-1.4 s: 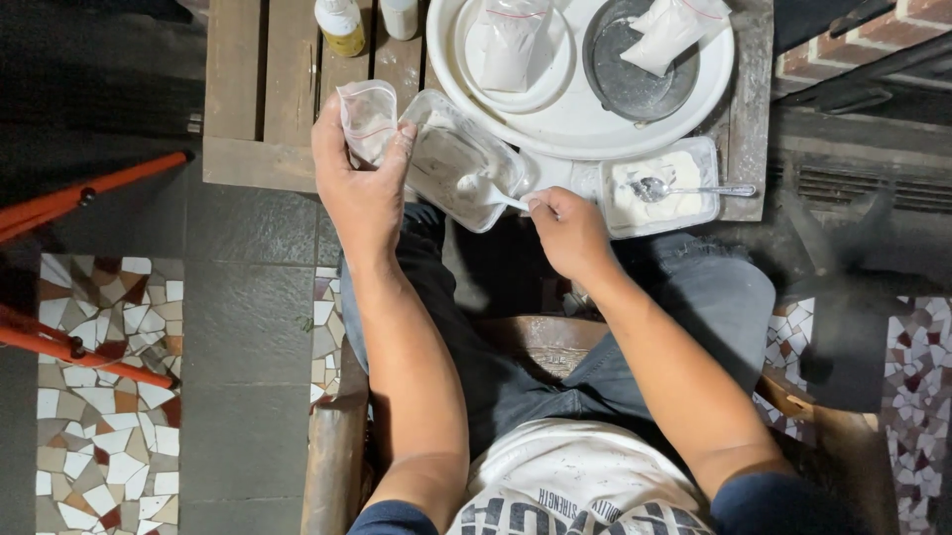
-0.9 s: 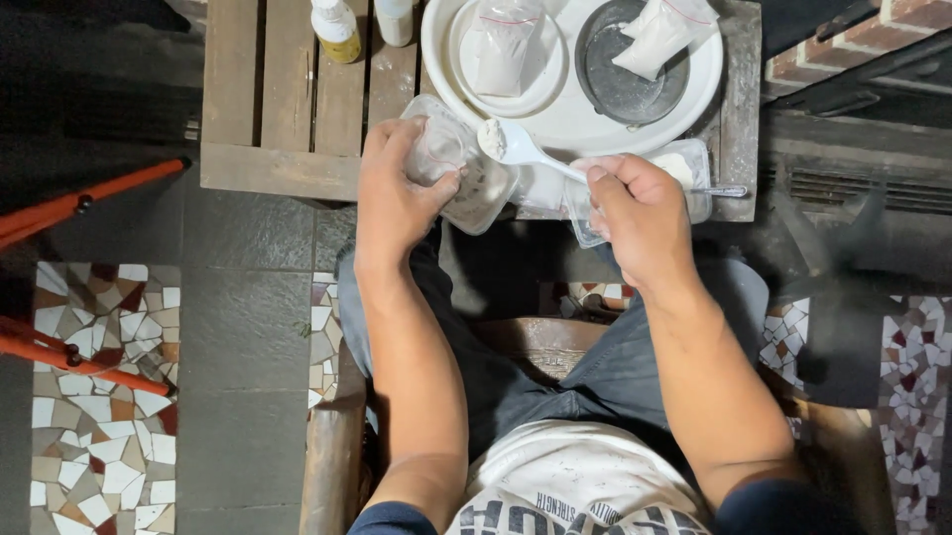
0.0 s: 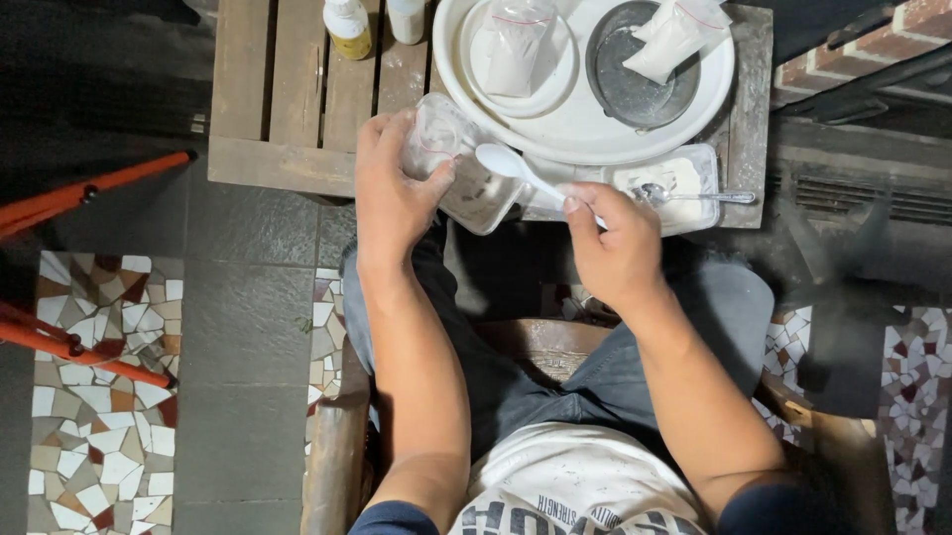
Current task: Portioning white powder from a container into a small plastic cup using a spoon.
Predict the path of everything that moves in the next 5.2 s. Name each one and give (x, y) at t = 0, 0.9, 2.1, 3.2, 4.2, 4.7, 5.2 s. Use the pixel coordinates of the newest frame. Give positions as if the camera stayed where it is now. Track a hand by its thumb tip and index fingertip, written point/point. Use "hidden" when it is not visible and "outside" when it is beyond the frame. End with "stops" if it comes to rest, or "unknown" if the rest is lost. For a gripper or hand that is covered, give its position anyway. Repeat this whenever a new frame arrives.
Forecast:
small clear plastic zip bag: (437, 137) (439, 137) (440, 147) (450, 154) (431, 135) stops
white plastic spoon: (533, 178) (510, 195) (550, 166) (531, 170) (509, 189) (500, 201) (550, 170)
left hand: (453, 161)/(415, 116) (465, 161)/(423, 114) (465, 164)/(426, 117) (477, 174)/(443, 124) (456, 151)/(418, 105) (456, 153)/(418, 110) (458, 156)/(427, 111)
right hand: (571, 198)/(562, 189) (524, 198)/(520, 197) (599, 177)/(585, 176) (565, 197)/(559, 183) (522, 194)/(513, 189) (520, 204)/(507, 201) (603, 177)/(589, 171)

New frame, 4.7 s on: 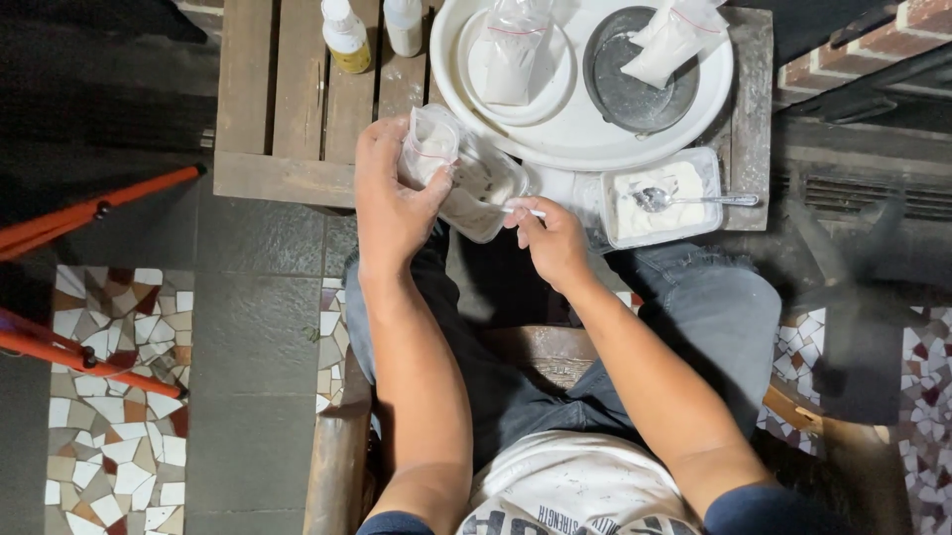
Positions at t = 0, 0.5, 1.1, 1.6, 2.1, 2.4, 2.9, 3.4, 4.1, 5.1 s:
small clear plastic zip bag: (430, 146) (435, 145) (454, 160) (441, 155) (444, 154) (444, 154) (446, 154) (446, 153) (454, 164) (442, 154)
white plastic spoon: (500, 208) (548, 177) (526, 161) (539, 188) (495, 198) (505, 193) (512, 197) (545, 190) (508, 156) (514, 215)
left hand: (453, 163)/(414, 122) (455, 166)/(423, 123) (486, 184)/(449, 137) (464, 175)/(428, 134) (468, 179)/(432, 133) (469, 175)/(430, 131) (473, 177)/(434, 131) (466, 177)/(432, 132) (485, 187)/(447, 140) (466, 174)/(431, 134)
right hand: (520, 211)/(506, 208) (600, 183)/(587, 177) (564, 169)/(551, 167) (580, 192)/(565, 192) (508, 184)/(520, 204) (518, 173)/(524, 188) (531, 173)/(527, 196) (595, 167)/(582, 170) (537, 153)/(529, 160) (533, 215)/(519, 221)

